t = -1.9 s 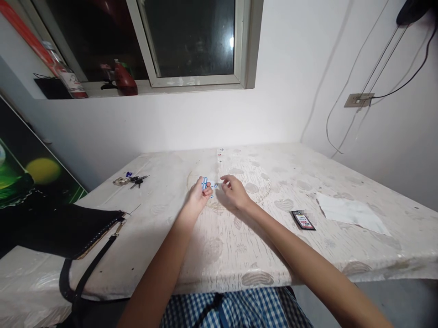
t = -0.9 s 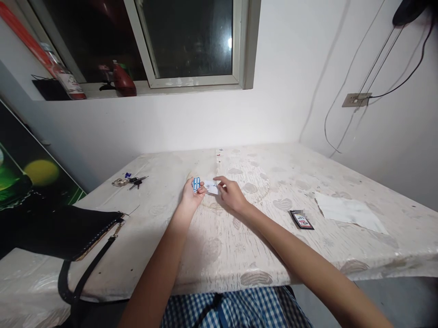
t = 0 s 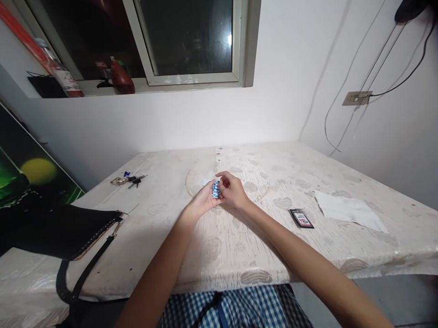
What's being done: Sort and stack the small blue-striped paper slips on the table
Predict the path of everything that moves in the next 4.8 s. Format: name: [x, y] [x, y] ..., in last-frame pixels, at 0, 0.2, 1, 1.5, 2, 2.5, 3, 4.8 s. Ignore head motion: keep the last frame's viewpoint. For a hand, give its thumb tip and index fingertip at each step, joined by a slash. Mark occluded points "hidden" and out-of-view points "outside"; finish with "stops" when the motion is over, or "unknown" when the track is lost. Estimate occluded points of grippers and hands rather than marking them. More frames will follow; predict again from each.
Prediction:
stack of blue-striped paper slips: [216, 190] [215, 192] [191, 182] [194, 179] [214, 188] [220, 193] [218, 195] [184, 187]
left hand: [218, 181]/[222, 182] [219, 181]/[220, 182] [194, 179]/[191, 177] [195, 175]/[195, 174] [219, 182]/[217, 180] [219, 181]/[225, 186] [220, 181]/[222, 188] [188, 180]/[184, 182]
right hand: [222, 185]/[215, 177] [222, 184]/[216, 176] [206, 206]/[206, 202] [218, 185]/[207, 179] [220, 174]/[219, 171] [221, 185]/[219, 185] [220, 188]/[217, 187] [207, 185]/[202, 171]

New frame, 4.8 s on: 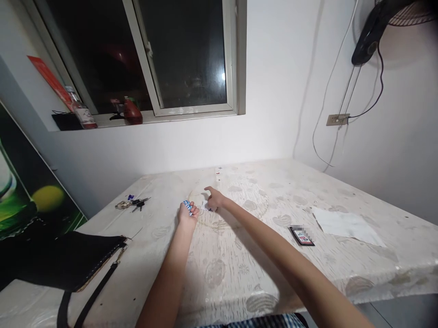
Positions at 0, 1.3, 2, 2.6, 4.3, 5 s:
stack of blue-striped paper slips: [189, 208] [217, 204] [220, 211] [221, 214] [199, 207] [190, 209]
left hand: [192, 201]/[189, 203] [224, 204]/[221, 204] [220, 204]/[222, 204] [222, 202]/[221, 207] [202, 205]/[198, 203] [191, 206]/[188, 204]
right hand: [210, 205]/[205, 192] [229, 203]/[227, 195] [230, 201]/[224, 200] [227, 217]/[219, 213] [224, 205]/[219, 200] [210, 210]/[204, 203]

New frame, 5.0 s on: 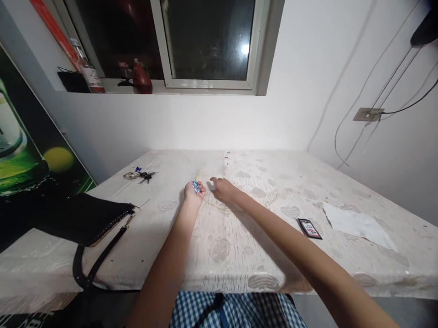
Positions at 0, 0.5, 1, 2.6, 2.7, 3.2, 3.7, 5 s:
stack of blue-striped paper slips: [196, 187] [213, 189] [226, 190] [232, 196] [232, 194] [232, 195] [236, 191] [233, 186]
blue-striped paper slip: [213, 187] [224, 184] [229, 193] hidden hidden hidden hidden hidden
left hand: [198, 184]/[195, 182] [214, 184]/[213, 183] [226, 181]/[231, 187] unknown
right hand: [216, 190]/[211, 183] [226, 186]/[225, 180] [230, 191]/[232, 186] [235, 199]/[227, 180] [235, 196]/[227, 179] [229, 206]/[228, 180] [231, 197]/[232, 189] [233, 192]/[232, 186]

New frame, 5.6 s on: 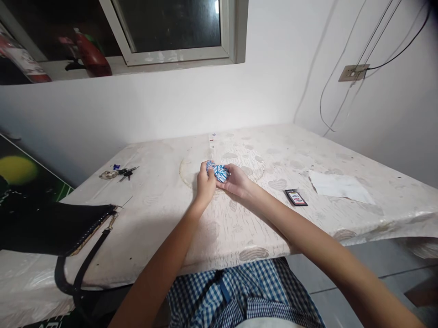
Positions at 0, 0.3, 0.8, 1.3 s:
stack of blue-striped paper slips: [218, 171] [218, 171] [201, 163] [200, 105]
left hand: [211, 168]/[214, 163] [212, 168]/[215, 163] [204, 155]/[204, 155] [204, 78]/[204, 67]
right hand: [223, 168]/[220, 166] [225, 164]/[224, 168] [237, 148]/[237, 151] [240, 70]/[235, 65]

